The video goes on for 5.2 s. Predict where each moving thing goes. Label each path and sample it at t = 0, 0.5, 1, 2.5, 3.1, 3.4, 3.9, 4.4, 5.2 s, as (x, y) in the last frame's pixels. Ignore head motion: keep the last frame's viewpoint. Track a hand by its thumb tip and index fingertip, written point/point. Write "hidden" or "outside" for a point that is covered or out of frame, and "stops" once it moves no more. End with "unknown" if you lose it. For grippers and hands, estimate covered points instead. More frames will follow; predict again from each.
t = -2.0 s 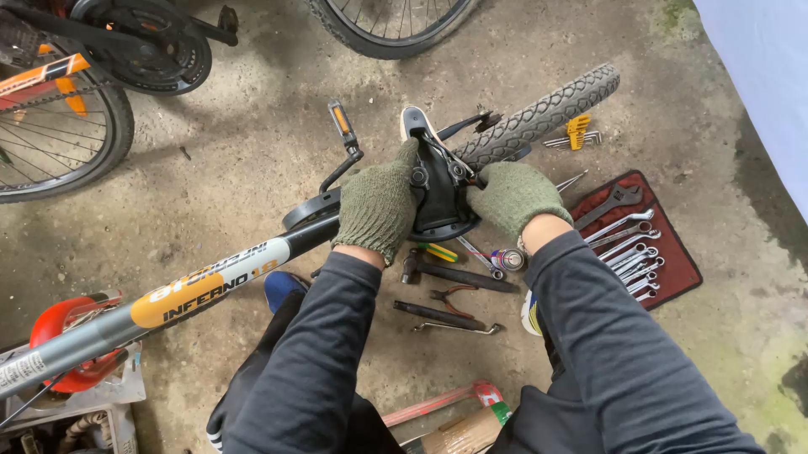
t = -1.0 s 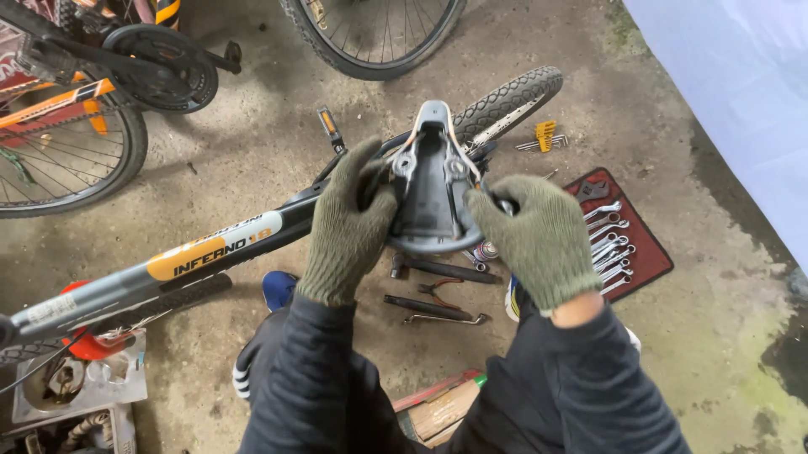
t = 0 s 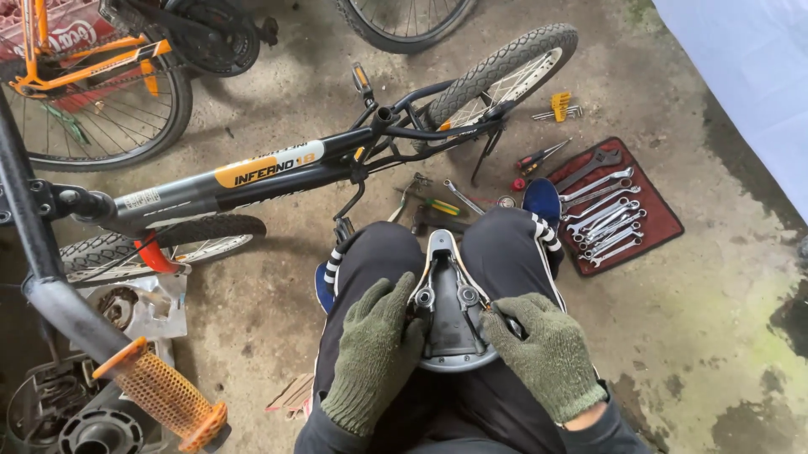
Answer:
metal saddle clamp: (513, 327) (523, 300) (484, 297) (446, 300) stops
left hand: (415, 329)/(408, 278) (420, 324)/(412, 281) (427, 319)/(417, 277) (425, 307)/(423, 278) (428, 317)/(431, 282) (427, 316)/(431, 282) (432, 312)/(431, 281) (433, 310)/(434, 283) (445, 331)/(444, 295)
right hand: (488, 324)/(497, 310) (494, 307)/(520, 279) (454, 317)/(485, 273) (435, 316)/(452, 284) (435, 320)/(445, 285) (436, 318)/(442, 279) (445, 318)/(450, 279) stops

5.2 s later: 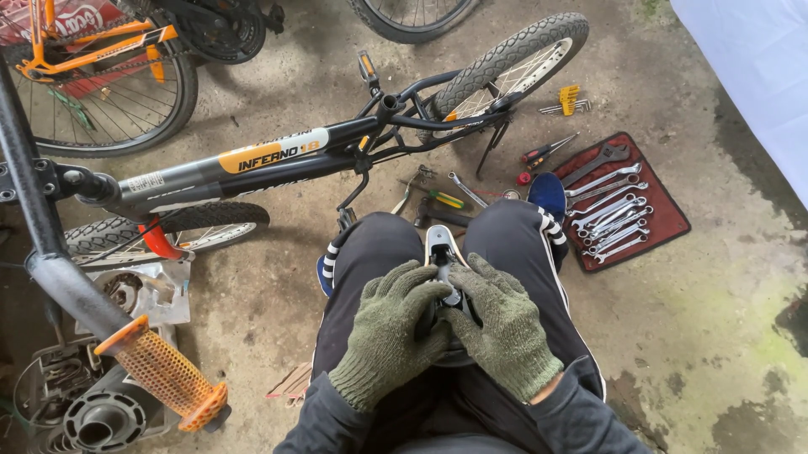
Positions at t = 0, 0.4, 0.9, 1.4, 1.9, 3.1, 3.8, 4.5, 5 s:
left hand: (447, 326)/(446, 288) (444, 325)/(453, 298) (445, 317)/(447, 297) (449, 316)/(448, 294) (452, 314)/(448, 293) (449, 315)/(449, 294) (446, 312)/(446, 293) (437, 307)/(446, 277) (435, 310)/(450, 278)
right hand: (452, 315)/(449, 272) (451, 316)/(455, 270) (468, 297)/(489, 260) (485, 306)/(465, 270) (475, 300)/(462, 276) (467, 310)/(453, 273) (465, 311)/(450, 275) (446, 323)/(455, 268) (448, 315)/(455, 269)

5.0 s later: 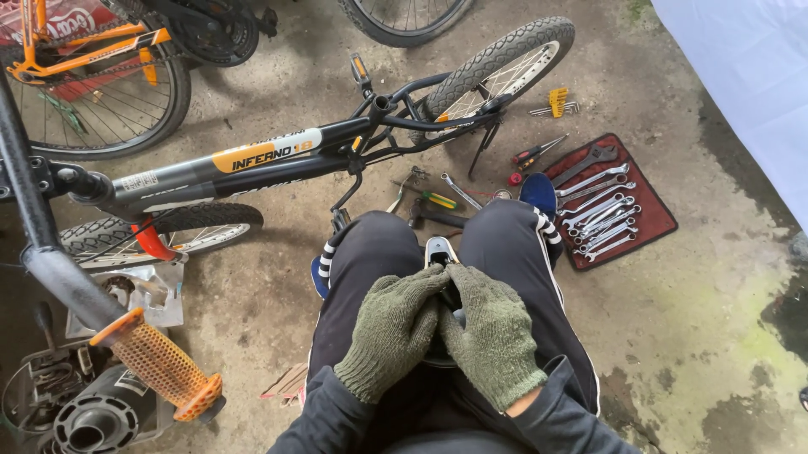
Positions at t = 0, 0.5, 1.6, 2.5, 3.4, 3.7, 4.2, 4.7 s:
left hand: (433, 308)/(447, 276) (420, 300)/(439, 253) (430, 298)/(447, 280) (422, 291)/(438, 266) (450, 309)/(461, 264) (456, 311)/(459, 258) stops
right hand: (446, 313)/(451, 267) (447, 312)/(452, 269) (457, 307)/(467, 276) (459, 308)/(448, 277) (460, 307)/(455, 279) (469, 308)/(459, 278) (474, 277)/(474, 257) (465, 295)/(461, 268)

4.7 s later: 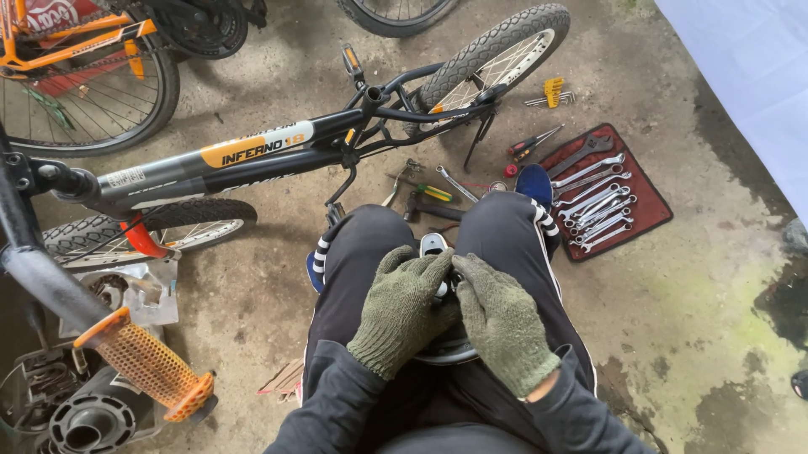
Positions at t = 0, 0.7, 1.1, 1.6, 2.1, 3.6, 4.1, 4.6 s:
right hand: (462, 289)/(458, 262) (475, 296)/(465, 268) (463, 299)/(459, 271) (466, 290)/(459, 263) (472, 299)/(460, 272) (475, 270)/(458, 269) (466, 276)/(459, 260) (469, 283)/(459, 257)

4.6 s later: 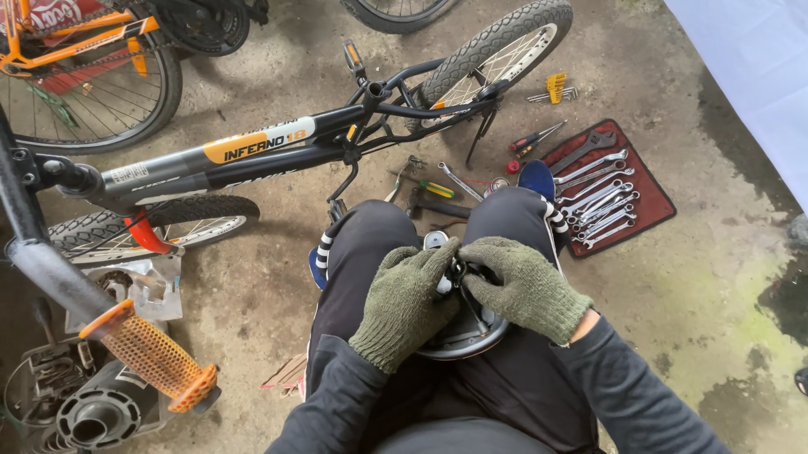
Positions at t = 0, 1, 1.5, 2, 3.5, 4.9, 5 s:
left hand: (459, 308)/(458, 246) (457, 304)/(459, 254) (454, 303)/(464, 263) (459, 306)/(469, 267) (455, 302)/(471, 267) (448, 311)/(463, 275) (448, 313)/(463, 276)
right hand: (468, 281)/(457, 255) (470, 280)/(461, 273) (464, 285)/(467, 253) (464, 282)/(468, 254) (464, 288)/(466, 251) (462, 297)/(461, 261) (457, 297)/(460, 263)

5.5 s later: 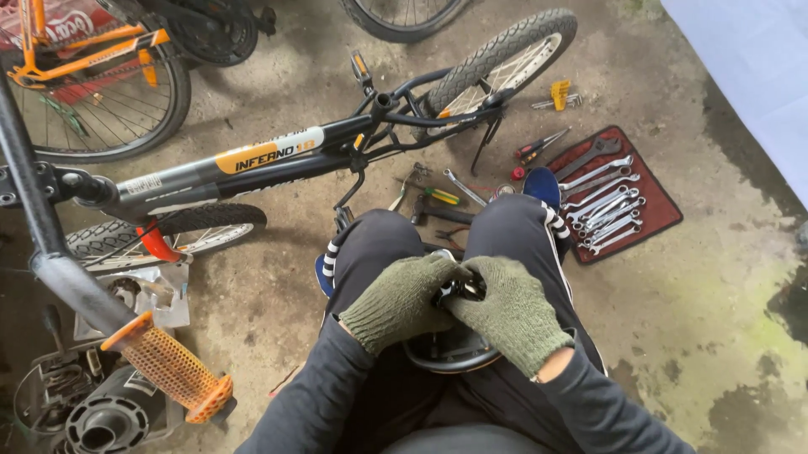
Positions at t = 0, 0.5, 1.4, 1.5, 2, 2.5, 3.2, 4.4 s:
left hand: (459, 324)/(467, 279) (459, 326)/(470, 275) (457, 322)/(461, 256) (448, 323)/(463, 253) (453, 318)/(464, 261) (455, 310)/(463, 261) (449, 308)/(460, 257) (445, 301)/(457, 256)
right hand: (449, 302)/(458, 271) (450, 302)/(462, 280) (462, 290)/(463, 276) (462, 292)/(464, 280) (457, 289)/(467, 278) (473, 295)/(467, 277) (479, 289)/(466, 277) (478, 288)/(467, 290)

